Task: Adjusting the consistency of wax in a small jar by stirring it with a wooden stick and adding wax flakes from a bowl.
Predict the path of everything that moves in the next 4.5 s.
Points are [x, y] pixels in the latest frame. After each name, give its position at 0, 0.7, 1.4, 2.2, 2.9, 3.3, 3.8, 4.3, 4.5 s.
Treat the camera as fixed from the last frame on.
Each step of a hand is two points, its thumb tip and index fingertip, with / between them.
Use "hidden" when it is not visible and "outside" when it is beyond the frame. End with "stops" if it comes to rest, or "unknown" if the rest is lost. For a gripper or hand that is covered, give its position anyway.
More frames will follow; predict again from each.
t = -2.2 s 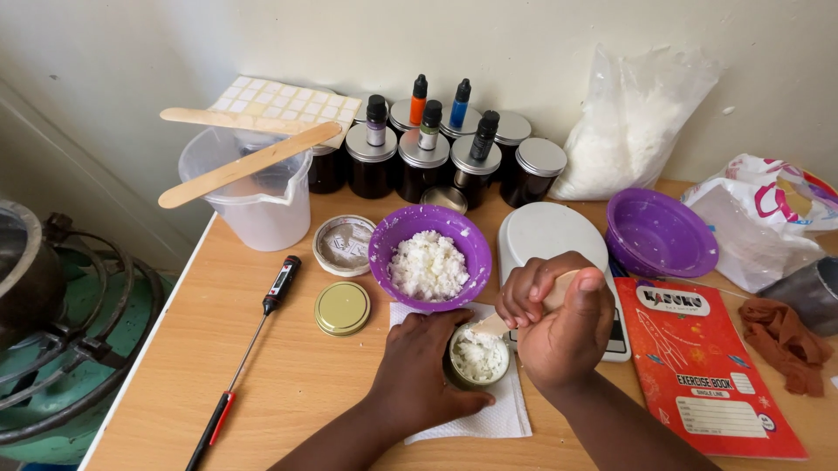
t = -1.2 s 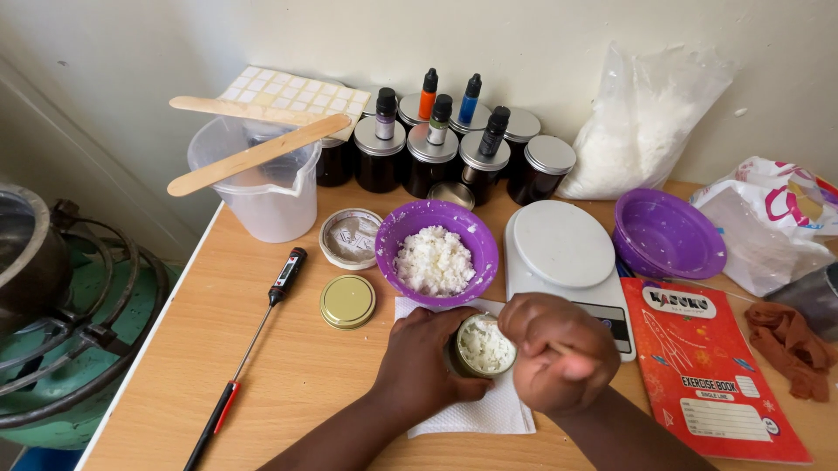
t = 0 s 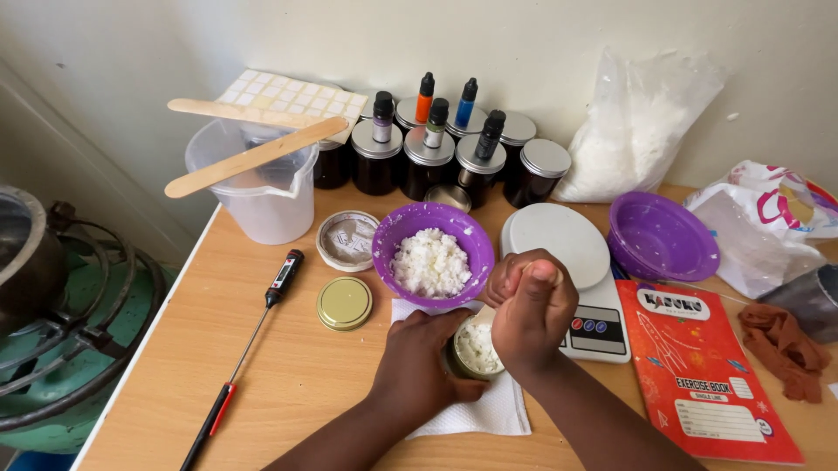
small gold jar: [475, 351] [480, 353] [472, 352] [477, 351] [475, 350] [460, 346] [475, 348] [483, 351] [490, 333]
flat wooden stick: [487, 314] [515, 306] [530, 379] [554, 335] [521, 388] [502, 421] [489, 312] [545, 288] [585, 274]
left hand: [481, 392]/[479, 309] [492, 408]/[467, 315] [479, 395]/[477, 324] [484, 394]/[473, 320] [482, 393]/[474, 323] [480, 393]/[475, 330] [481, 393]/[475, 308] [496, 391]/[471, 316] [514, 374]/[476, 296]
right hand: [545, 266]/[511, 290] [585, 265]/[538, 289] [533, 393]/[515, 371] [601, 347]/[542, 344] [566, 393]/[521, 371] [498, 448]/[485, 397] [557, 286]/[519, 304] [603, 243]/[553, 263] [637, 235]/[587, 242]

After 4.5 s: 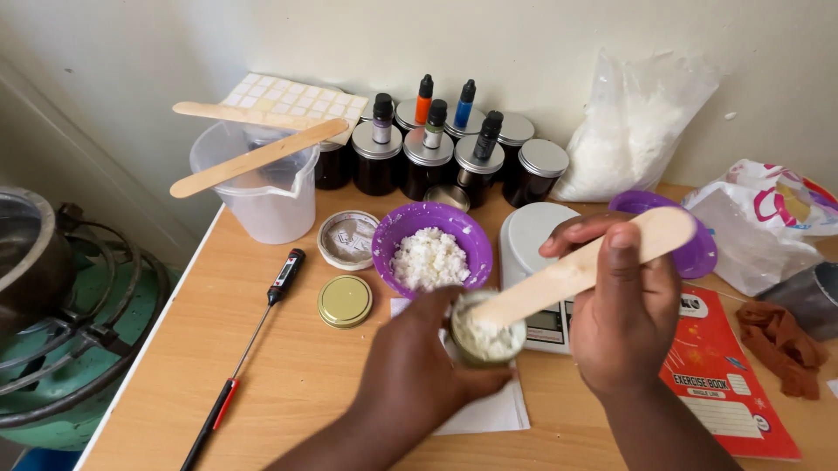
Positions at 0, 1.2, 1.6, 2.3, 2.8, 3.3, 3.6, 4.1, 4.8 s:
small gold jar: [486, 331] [448, 210] [444, 211] [437, 205] [439, 204] [443, 200] [450, 218] [448, 213] [450, 219]
flat wooden stick: [576, 272] [495, 270] [504, 264] [523, 249] [511, 254] [515, 228] [536, 223] [548, 221] [543, 219]
left hand: [509, 371]/[473, 295] [424, 213]/[464, 186] [416, 213]/[464, 183] [421, 204]/[455, 178] [418, 212]/[455, 176] [425, 204]/[461, 174] [433, 214]/[473, 191] [427, 205]/[467, 188] [435, 212]/[472, 193]
right hand: [625, 234]/[578, 241] [476, 273]/[489, 267] [484, 262]/[484, 251] [516, 237]/[503, 240] [494, 244]/[479, 233] [543, 214]/[516, 219] [557, 203]/[539, 221] [571, 205]/[556, 213] [565, 201]/[548, 209]

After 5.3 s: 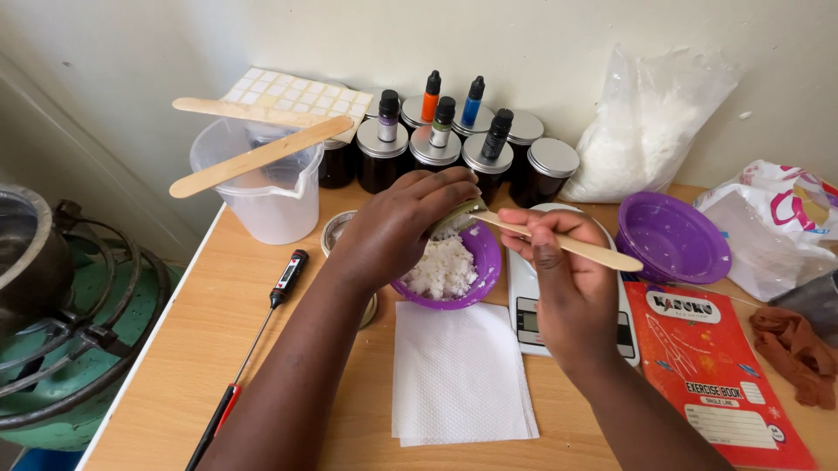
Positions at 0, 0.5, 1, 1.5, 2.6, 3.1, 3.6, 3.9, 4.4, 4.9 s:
small gold jar: [457, 217] [460, 211] [459, 212] [460, 213] [441, 189] [430, 184] [423, 167] [410, 183] [428, 228] [435, 231]
flat wooden stick: [553, 239] [563, 236] [544, 255] [560, 226] [522, 231] [589, 225] [592, 227] [581, 230] [567, 236] [520, 261]
left hand: [441, 209]/[479, 189] [440, 203]/[477, 187] [440, 203]/[478, 189] [445, 205]/[479, 193] [416, 200]/[448, 158] [415, 217]/[423, 152] [419, 192]/[403, 149] [384, 164]/[415, 176] [430, 195]/[421, 222] [442, 187]/[429, 225]
right hand: [551, 226]/[542, 226] [570, 222]/[552, 224] [528, 248]/[532, 252] [576, 211]/[556, 218] [561, 223]/[533, 231] [614, 209]/[596, 213] [617, 212]/[601, 214] [601, 216]/[588, 218] [565, 229]/[565, 229] [500, 271]/[512, 258]

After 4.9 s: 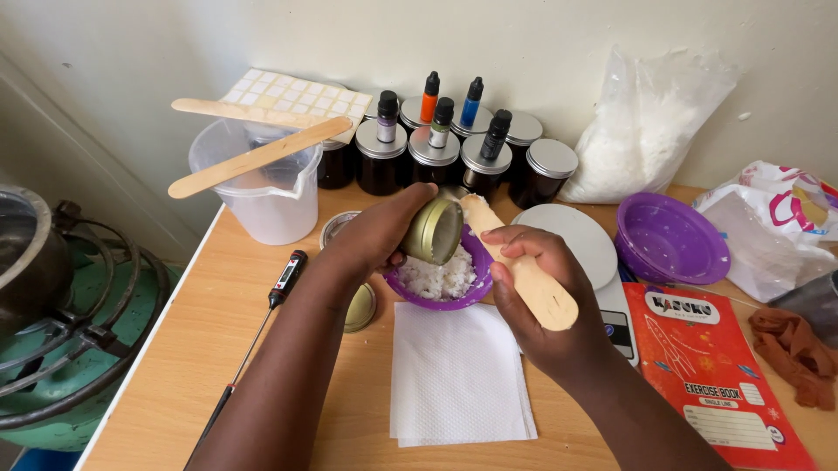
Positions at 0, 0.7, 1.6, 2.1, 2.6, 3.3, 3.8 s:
small gold jar: [433, 232] [435, 202] [486, 382] [451, 359] stops
flat wooden stick: [517, 262] [527, 255] [533, 233] [534, 236] [523, 253] [523, 290] [535, 279]
flat wooden stick: [261, 157] [261, 157] [261, 157] [261, 157] [273, 152] [413, 191] [436, 216]
left hand: [440, 187]/[427, 226] [439, 175]/[430, 194] [501, 343]/[456, 385] [383, 199]/[349, 213] [253, 173]/[249, 150] [403, 219]/[404, 208] [387, 205]/[435, 223]
right hand: [497, 271]/[510, 258] [515, 254]/[517, 249] [565, 217]/[518, 216] [565, 219]/[519, 217] [522, 238]/[502, 226] [530, 280]/[516, 270] [523, 264]/[517, 276]

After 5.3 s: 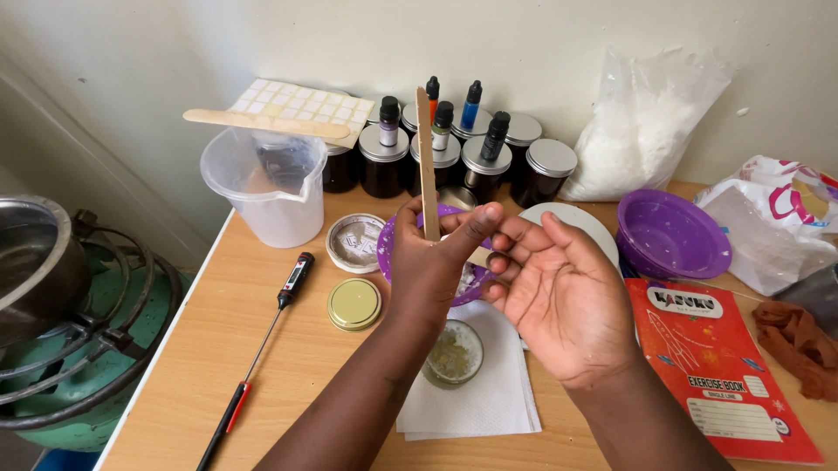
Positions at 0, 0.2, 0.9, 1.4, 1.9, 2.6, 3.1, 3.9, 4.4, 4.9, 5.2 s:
flat wooden stick: [428, 181] [427, 182] [393, 148] [406, 149] [409, 160] [404, 166] [402, 164] [400, 165] [400, 160] [399, 148] [419, 124]
left hand: [503, 206]/[441, 198] [496, 207]/[439, 201] [410, 187]/[416, 190] [420, 193]/[427, 194] [417, 203]/[428, 199] [410, 204]/[422, 205] [408, 204]/[421, 202] [407, 202]/[419, 202] [412, 200]/[420, 201] [448, 189]/[433, 218] [433, 167]/[447, 210]
right hand: [552, 214]/[491, 218] [566, 210]/[495, 202] [460, 257]/[462, 251] [523, 220]/[518, 212] unknown

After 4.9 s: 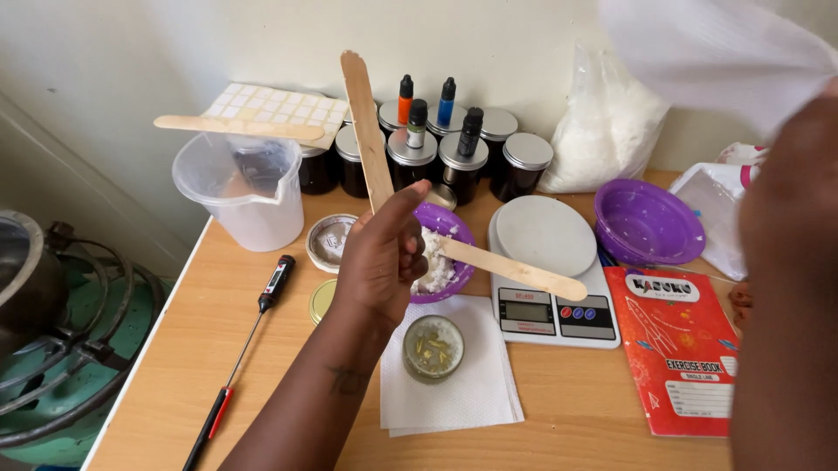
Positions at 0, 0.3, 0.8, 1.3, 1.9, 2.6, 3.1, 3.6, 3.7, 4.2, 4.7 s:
flat wooden stick: [372, 148] [388, 122] [392, 143] [386, 141] [510, 187] [404, 169] [492, 164] [381, 192] [393, 199] [418, 209] [465, 217]
white paper napkin: hidden [433, 162] [436, 191] [515, 213] [547, 215] [516, 215] [472, 268] [473, 215] [479, 208] [449, 231] [491, 286]
left hand: [423, 187]/[410, 216] [405, 165]/[421, 207] [416, 175]/[417, 218] [417, 183]/[471, 175] [510, 247]/[501, 311] [490, 231]/[450, 217] [466, 240]/[402, 163] [400, 175]/[460, 200] [414, 181]/[465, 203] [450, 247]/[464, 231] [463, 296]/[487, 283]

